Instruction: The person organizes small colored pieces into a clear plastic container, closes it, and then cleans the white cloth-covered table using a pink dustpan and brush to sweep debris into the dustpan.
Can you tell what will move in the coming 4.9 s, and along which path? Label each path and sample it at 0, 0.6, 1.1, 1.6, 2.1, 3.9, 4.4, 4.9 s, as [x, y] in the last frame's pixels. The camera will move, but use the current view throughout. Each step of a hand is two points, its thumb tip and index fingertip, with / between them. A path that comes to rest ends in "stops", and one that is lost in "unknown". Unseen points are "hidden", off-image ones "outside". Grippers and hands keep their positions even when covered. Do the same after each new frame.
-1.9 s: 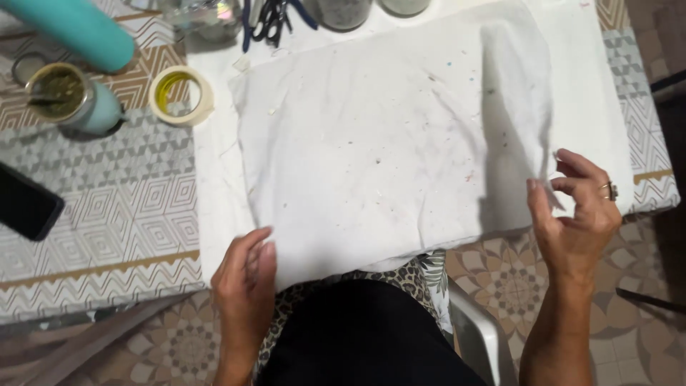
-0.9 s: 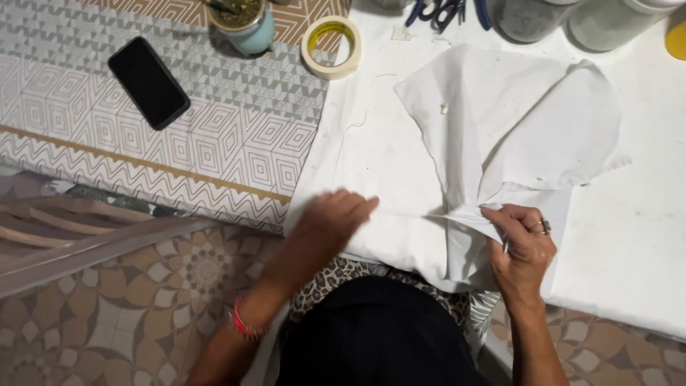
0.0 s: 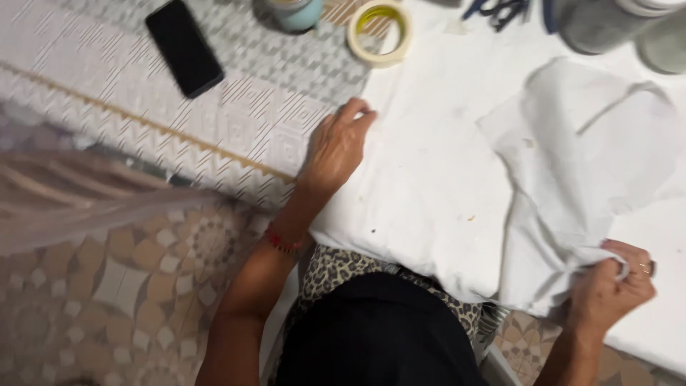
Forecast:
white cloth rag: [579, 177] [563, 180] [567, 181] [560, 184] [578, 166] stops
pink dustpan: hidden hidden hidden hidden hidden [565, 35] [412, 132] [412, 130]
small pink brush with white bristles: hidden hidden hidden hidden hidden [577, 30] [444, 108] [470, 85]
left hand: [356, 127]/[374, 115] [460, 43]/[443, 20] [444, 33]/[442, 32] outside unknown
right hand: [610, 265]/[596, 250] [586, 257]/[588, 248] [562, 251]/[564, 243] [518, 252]/[524, 247] [609, 259]/[613, 192] [609, 51]/[616, 43] [475, 106]/[463, 96] [463, 115]/[463, 95]

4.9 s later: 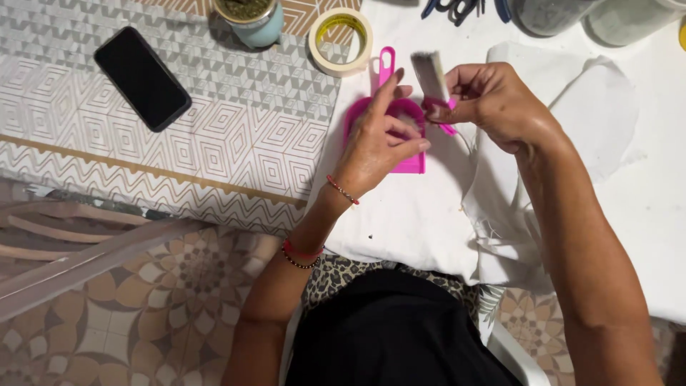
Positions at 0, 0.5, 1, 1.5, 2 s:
white cloth rag: [547, 150] [547, 150] [553, 162] [561, 164] [558, 181]
small pink brush with white bristles: [436, 88] [444, 40] [450, 50] stops
left hand: [425, 143]/[395, 68] [390, 133]/[401, 115] [463, 128]/[467, 138] [463, 102]/[470, 96] [574, 116]/[572, 125]
right hand: [433, 117]/[430, 97] [455, 64]/[463, 52] [468, 275]/[530, 217] [524, 270]/[540, 266] [498, 267]/[515, 263]

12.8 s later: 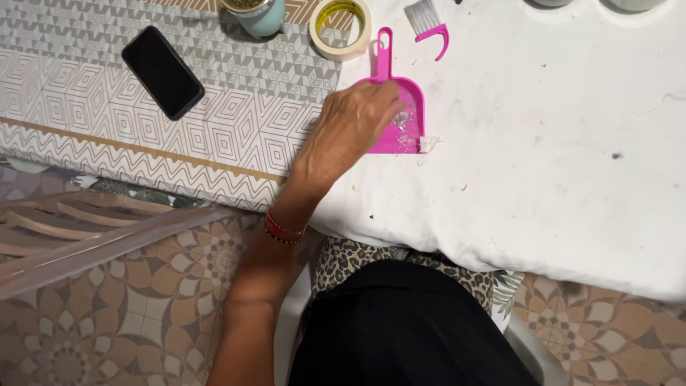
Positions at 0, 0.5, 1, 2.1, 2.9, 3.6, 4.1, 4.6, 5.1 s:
white cloth rag: hidden hidden outside outside [625, 52] outside outside outside [542, 31]
pink dustpan: [391, 115] [391, 115] [391, 115] [383, 142] [396, 162] [421, 165] [416, 164] [419, 168] [410, 176]
small scrap of masking tape: [427, 144] [432, 151] hidden [405, 191] stops
left hand: [400, 108]/[394, 107] [421, 163]/[421, 152] [349, 136]/[389, 101] [333, 114]/[374, 95] [355, 185]/[362, 138] [379, 193]/[395, 156] [375, 198]/[385, 156] [389, 205]/[383, 170] [385, 217]/[378, 168]

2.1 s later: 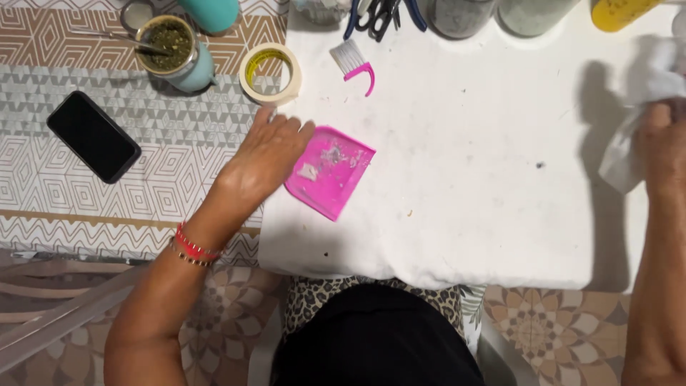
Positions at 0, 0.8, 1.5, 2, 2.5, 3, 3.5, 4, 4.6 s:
white cloth rag: [648, 107] [529, 62] [641, 61] outside [607, 75] [453, 52] [411, 41] [430, 60] [358, 73]
pink dustpan: [327, 169] [342, 187] [365, 188] [362, 186] [365, 189] [358, 198] stops
small pink brush with white bristles: [354, 66] [354, 66] [354, 66] [354, 66] [354, 66] [354, 66] [354, 66] [357, 95] [253, 130]
left hand: [273, 149]/[312, 125] [305, 216]/[305, 168] [329, 220]/[338, 182] [327, 224]/[330, 183] [342, 230]/[331, 196] [341, 241]/[325, 195] [326, 109]/[349, 87] [339, 91]/[356, 84] [250, 136]/[253, 144]
right hand: [642, 88]/[646, 59] [538, 75]/[513, 45] [640, 73]/[639, 48] outside [618, 71]/[620, 49] [455, 66]/[445, 49] [411, 66]/[405, 57] [392, 75]/[407, 59] [345, 91]/[330, 89]

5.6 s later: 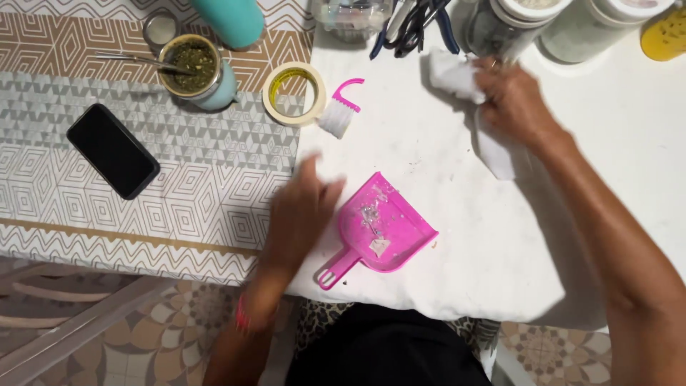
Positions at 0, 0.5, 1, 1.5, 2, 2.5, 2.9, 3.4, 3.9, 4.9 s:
white cloth rag: [477, 96] [567, 124] [587, 132] [653, 94] [395, 184] [375, 195] [454, 76] [341, 194] [310, 234] [672, 160]
pink dustpan: [384, 225] [378, 225] [374, 221] [379, 227] [373, 227] [372, 236] [334, 239] [321, 254] [311, 280] [366, 249]
left hand: [342, 182]/[319, 157] [371, 271]/[325, 217] [347, 263]/[330, 206] [356, 262]/[338, 212] [357, 262]/[334, 217] [355, 264]/[332, 217] [311, 279]/[292, 221] [300, 290]/[281, 237] [290, 309]/[272, 254] [330, 277]/[336, 220]
right hand: [484, 104]/[456, 90] [585, 144]/[574, 127] [543, 164]/[606, 133] [623, 100]/[637, 111] [412, 199]/[393, 197] [389, 203]/[371, 193] [470, 92]/[457, 87] [359, 206]/[347, 205] [327, 248]/[331, 251] [656, 146]/[667, 134]

